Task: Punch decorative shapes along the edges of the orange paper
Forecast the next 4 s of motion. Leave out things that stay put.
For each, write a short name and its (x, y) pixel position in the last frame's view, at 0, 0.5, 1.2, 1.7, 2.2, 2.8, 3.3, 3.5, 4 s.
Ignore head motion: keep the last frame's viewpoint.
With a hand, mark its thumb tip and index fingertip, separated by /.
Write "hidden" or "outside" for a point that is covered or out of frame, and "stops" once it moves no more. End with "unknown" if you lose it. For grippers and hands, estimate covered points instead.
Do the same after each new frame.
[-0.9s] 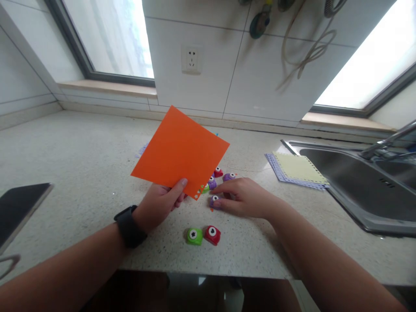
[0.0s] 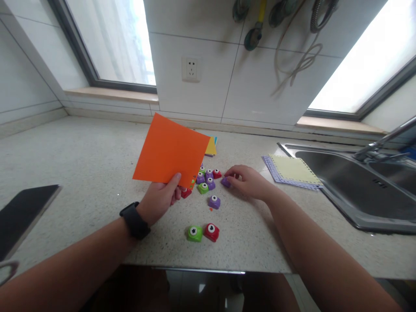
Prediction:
orange paper sheet: (172, 152) (172, 152) (174, 153) (177, 162) (161, 173) (148, 179) (148, 176) (148, 176) (155, 174)
purple craft punch: (214, 201) (212, 210) (212, 218) stops
purple craft punch: (211, 183) (211, 183) (213, 185) (245, 156) (270, 171) (278, 178) (281, 181) (280, 180) (261, 178)
left hand: (182, 174)/(180, 193) (183, 174)/(179, 194) (184, 174)/(180, 195) (187, 179)/(181, 205) (184, 181)/(179, 208) (185, 184)/(179, 208) (187, 182)/(182, 208) (187, 182)/(181, 208) (184, 184)/(180, 209)
right hand: (229, 178)/(225, 178) (209, 204)/(214, 191) (213, 191)/(212, 181) (242, 160)/(246, 154) (242, 188)/(260, 165) (240, 201)/(265, 176) (244, 205)/(264, 178) (243, 203)/(263, 178) (234, 199)/(246, 174)

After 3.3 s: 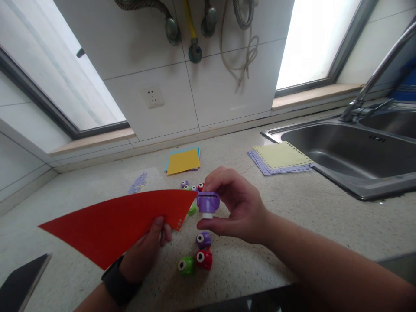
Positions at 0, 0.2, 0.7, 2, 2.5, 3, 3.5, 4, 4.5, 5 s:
orange paper sheet: (118, 222) (118, 222) (129, 214) (165, 191) (165, 189) (164, 188) stops
purple craft punch: (208, 204) (209, 202) (202, 199) (185, 214) stops
left hand: (163, 212)/(167, 240) (163, 212)/(167, 241) (163, 214)/(166, 242) (168, 214)/(169, 231) (168, 213)/(168, 233) stops
right hand: (199, 232)/(210, 196) (199, 230)/(211, 196) (195, 224)/(201, 194) (178, 215)/(181, 218) (176, 216)/(181, 219) stops

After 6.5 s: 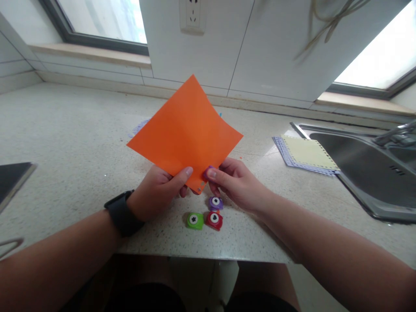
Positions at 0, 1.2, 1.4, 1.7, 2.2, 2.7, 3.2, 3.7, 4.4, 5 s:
orange paper sheet: (188, 135) (184, 136) (181, 135) (180, 133) (175, 145) (186, 149) (203, 152) (205, 151) (223, 133) (211, 146)
purple craft punch: (209, 174) (210, 173) (212, 170) (220, 162) (226, 159) (222, 181) (221, 187) stops
left hand: (191, 170)/(188, 189) (192, 171)/(188, 188) (192, 170)/(189, 186) (189, 168)/(185, 186) (189, 166)/(185, 176) (186, 169)/(187, 168) (191, 174)/(196, 169) (197, 175)/(191, 184) (190, 164)/(187, 167) (188, 166)/(186, 176)
right hand: (205, 171)/(206, 177) (206, 170)/(206, 175) (210, 167)/(207, 171) (219, 160)/(215, 162) (223, 157)/(223, 157) (216, 184)/(215, 185) (239, 156)/(232, 166) (235, 150)/(235, 154) (252, 141)/(253, 142) (246, 144)/(243, 144)

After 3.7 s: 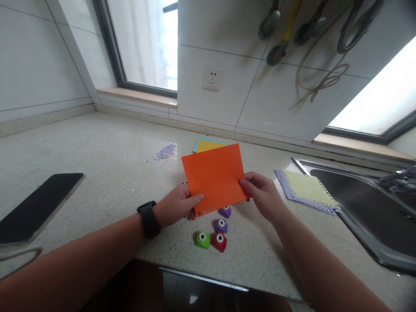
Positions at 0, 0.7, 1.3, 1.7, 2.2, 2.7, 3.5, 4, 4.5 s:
orange paper sheet: (215, 179) (230, 166) (220, 175) (208, 182) (205, 181) (197, 170) stops
left hand: (207, 198)/(201, 205) (203, 189)/(200, 190) (202, 190)/(198, 198) (207, 200)/(200, 206) (208, 200)/(190, 214) (203, 190)/(188, 213) stops
right hand: (239, 181)/(239, 183) (253, 175)/(253, 175) (247, 177)/(245, 177) (237, 180)/(235, 179) (243, 173)/(237, 168) (245, 176)/(239, 175) (238, 184)/(233, 184) (236, 186)/(231, 186) (236, 188)/(231, 187)

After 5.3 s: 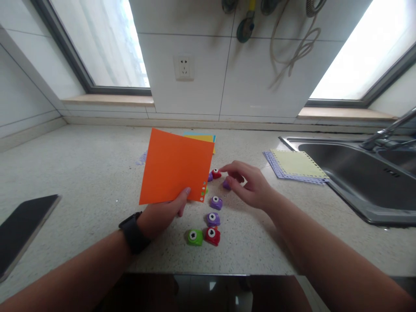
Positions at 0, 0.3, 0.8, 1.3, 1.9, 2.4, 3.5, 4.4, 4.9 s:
orange paper sheet: (177, 167) (176, 167) (175, 168) (174, 167) (166, 163) (166, 169) (145, 197) hidden hidden
green craft punch: (195, 237) (195, 237) (195, 237) (195, 237) (195, 236) (221, 180) (251, 189) (243, 185) (241, 184)
left hand: (189, 188)/(177, 213) (189, 188)/(177, 212) (189, 187)/(176, 212) (187, 186)/(176, 212) (183, 182)/(175, 206) (186, 183)/(176, 208) (189, 196)/(177, 214) unknown
right hand: (227, 179)/(219, 175) (219, 197)/(205, 194) (225, 184)/(218, 183) (224, 184)/(221, 186) (198, 248)/(198, 221) (220, 192)/(222, 176) (245, 208)/(274, 177) (239, 205)/(258, 177) (236, 202)/(251, 175)

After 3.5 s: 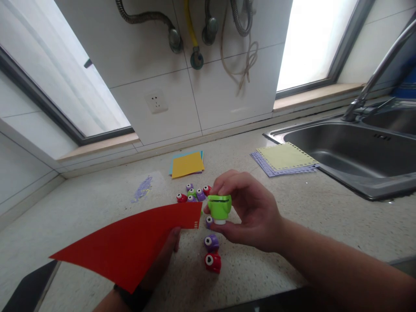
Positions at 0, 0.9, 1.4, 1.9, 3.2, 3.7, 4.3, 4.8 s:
orange paper sheet: (133, 240) hidden hidden hidden (133, 236) (153, 218) (164, 206) (164, 201)
green craft punch: (220, 208) (214, 205) (213, 204) (213, 206) (212, 207) (201, 207) (196, 213) (196, 213)
right hand: (212, 233)/(222, 199) (209, 230)/(214, 199) (208, 227)/(211, 198) (207, 231)/(212, 201) (207, 233)/(211, 202) (198, 220)/(200, 201) (191, 218)/(194, 219) (190, 218)/(194, 220)

